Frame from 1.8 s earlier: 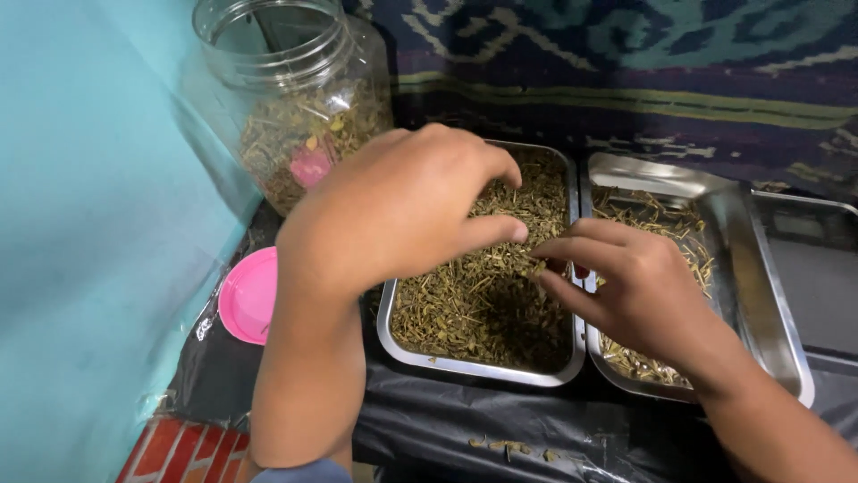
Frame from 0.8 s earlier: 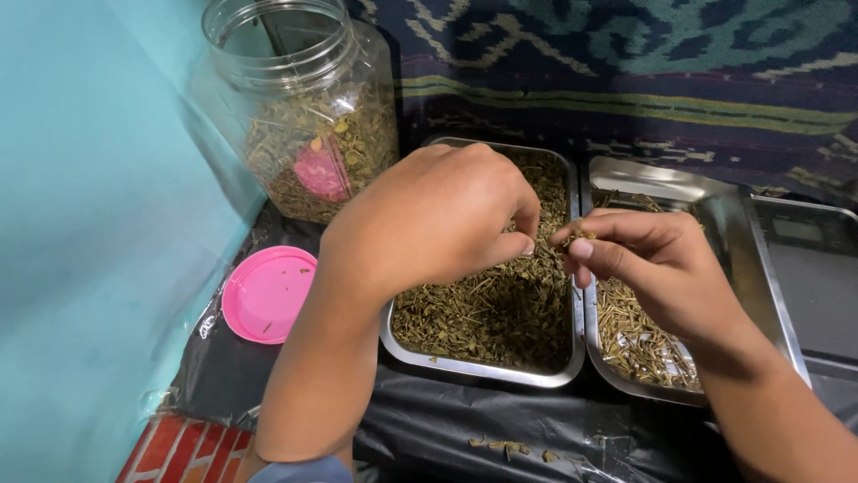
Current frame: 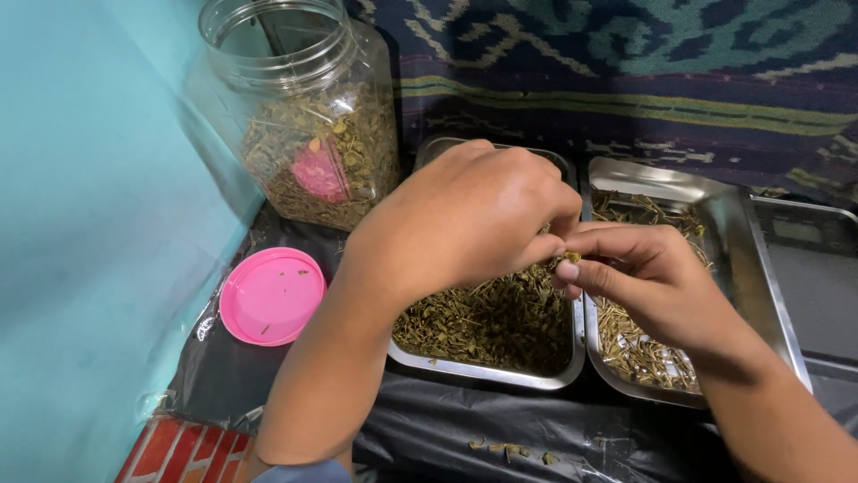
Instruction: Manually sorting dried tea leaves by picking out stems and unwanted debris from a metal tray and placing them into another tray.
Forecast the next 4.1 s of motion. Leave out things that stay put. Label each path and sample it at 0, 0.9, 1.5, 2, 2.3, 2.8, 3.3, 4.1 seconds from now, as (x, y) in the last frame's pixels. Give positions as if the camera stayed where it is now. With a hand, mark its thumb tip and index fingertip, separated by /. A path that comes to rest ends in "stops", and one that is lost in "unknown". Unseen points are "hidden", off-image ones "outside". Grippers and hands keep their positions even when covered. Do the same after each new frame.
yellow-green dried tea leaf: (572, 256) (589, 252) (582, 270) (453, 133) (367, 41) outside hidden hidden
left hand: (559, 246)/(545, 245) (568, 265)/(580, 242) (570, 284)/(572, 268) (534, 195)/(536, 186) (361, 50)/(358, 47) (264, 4)/outside outside (533, 92)/(511, 81)
right hand: (565, 273)/(542, 260) (577, 265)/(560, 269) (580, 283)/(573, 295) (589, 257)/(558, 252) (535, 314)/(535, 286) (522, 340)/(514, 306) (522, 339)/(513, 306) (522, 315)/(535, 319)

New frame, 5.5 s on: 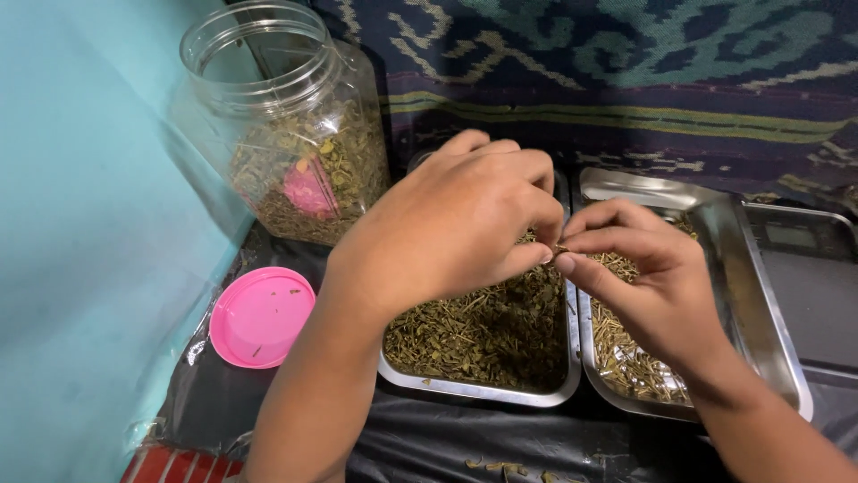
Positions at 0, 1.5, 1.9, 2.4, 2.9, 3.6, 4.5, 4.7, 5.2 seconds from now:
thin pale tea stem: hidden hidden hidden hidden hidden hidden (534, 234) (574, 235) (666, 218)
left hand: (551, 256)/(538, 253) (521, 251)/(530, 189) (514, 240)/(516, 181) (512, 245)/(516, 180) (487, 222)/(487, 158) (468, 218)/(466, 156) (471, 240)/(475, 170) (476, 241)/(479, 172) (492, 239)/(493, 181)
right hand: (560, 263)/(559, 253) (693, 210)/(707, 185) (641, 274)/(657, 220) (581, 318)/(579, 261) (542, 294)/(537, 249) (490, 284)/(491, 260) (543, 265)/(546, 256) (581, 255)/(593, 242) (673, 235)/(685, 239)

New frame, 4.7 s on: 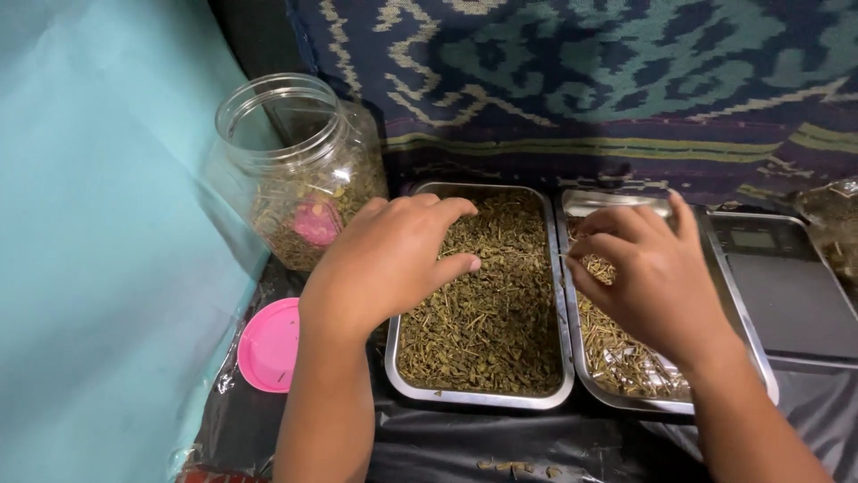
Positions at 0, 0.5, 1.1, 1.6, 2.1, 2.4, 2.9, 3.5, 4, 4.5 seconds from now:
thin pale tea stem: (558, 255) (636, 235) hidden hidden hidden hidden hidden hidden hidden hidden
left hand: (473, 267)/(471, 207) (487, 264)/(484, 213) (492, 264)/(491, 212) (487, 259)/(481, 207) (517, 239)/(510, 213) (536, 158)/(531, 158) (524, 212)/(518, 199) (481, 271)/(468, 259) (473, 266)/(468, 268) (485, 277)/(473, 267)
right hand: (564, 272)/(574, 260) (642, 250)/(654, 251) (617, 267)/(627, 234) (517, 274)/(524, 250) (522, 285)/(523, 257) (517, 282)/(516, 261) (513, 287)/(511, 267) (566, 283)/(581, 265) (521, 322)/(515, 296) (496, 319)/(511, 315)

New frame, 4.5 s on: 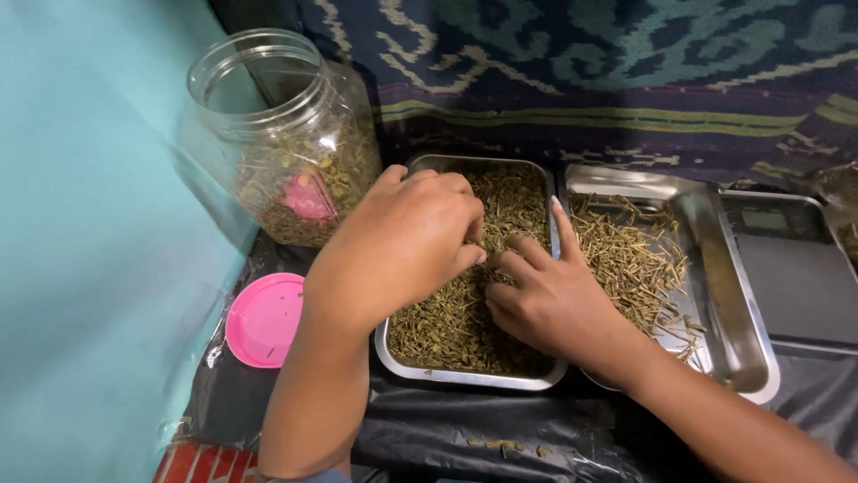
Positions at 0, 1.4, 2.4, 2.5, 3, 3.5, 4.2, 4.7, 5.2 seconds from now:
small dried tea sprig: hidden hidden hidden hidden hidden hidden (515, 278) (531, 266) (540, 262)
left hand: (478, 255)/(466, 245) (472, 245)/(455, 247) (469, 238)/(449, 260) (471, 239)/(443, 264) (473, 240)/(451, 253) (477, 245)/(470, 231) (492, 255)/(470, 253) (518, 286)/(489, 269) (544, 270)/(529, 253)
right hand: (490, 298)/(506, 295) (486, 320)/(485, 297) (555, 300)/(555, 278) (605, 280)/(603, 258) (529, 299)/(515, 271) (515, 305)/(508, 282) (519, 286)/(523, 279) (541, 264)/(529, 267) (546, 266)/(537, 278)

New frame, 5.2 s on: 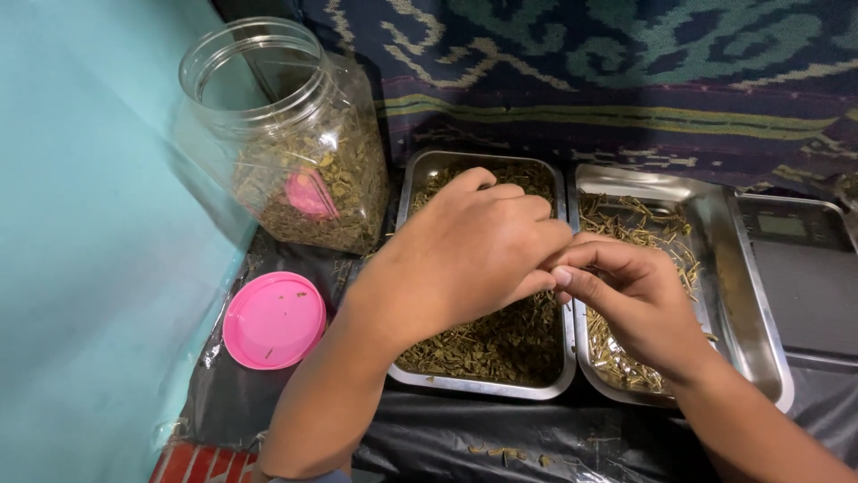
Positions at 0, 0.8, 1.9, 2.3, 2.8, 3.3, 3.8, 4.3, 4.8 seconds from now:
small dark tea leaf piece: hidden hidden hidden (525, 285) (530, 285) (421, 181) (291, 57) hidden hidden
left hand: (555, 279)/(540, 261) (574, 267)/(544, 275) (367, 79)/(356, 43) (519, 267)/(519, 247) (523, 269)/(517, 264) (485, 218)/(481, 210) (292, 66)/(278, 65) (420, 222)/(424, 157) (429, 227)/(429, 151)
right hand: (557, 274)/(547, 286) (567, 290)/(558, 291) (519, 322)/(523, 313) (529, 297)/(527, 296) (536, 296)/(532, 294) (544, 283)/(522, 256) (532, 300)/(519, 283) (522, 313)/(511, 297) (417, 233)/(425, 205)

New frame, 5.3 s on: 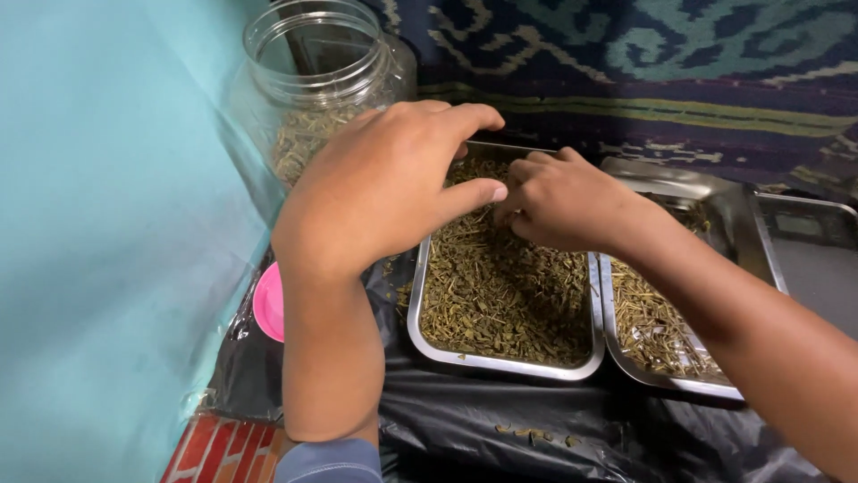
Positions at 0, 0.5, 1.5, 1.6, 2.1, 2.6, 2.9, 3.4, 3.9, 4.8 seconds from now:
left hand: (497, 191)/(494, 119) (502, 196)/(501, 124) (512, 201)/(511, 131) (514, 199)/(510, 133) (513, 202)/(512, 133) (516, 202)/(513, 133) (532, 219)/(538, 147) (529, 214)/(533, 143) (522, 205)/(524, 140) (520, 206)/(525, 143)
right hand: (510, 224)/(503, 217) (537, 242)/(498, 237) (502, 211)/(510, 201) (493, 210)/(501, 206) (500, 218)/(501, 205) (675, 228)/(675, 206) (572, 273)/(567, 232) (562, 263)/(541, 215) (534, 260)/(526, 235) (479, 228)/(493, 215)

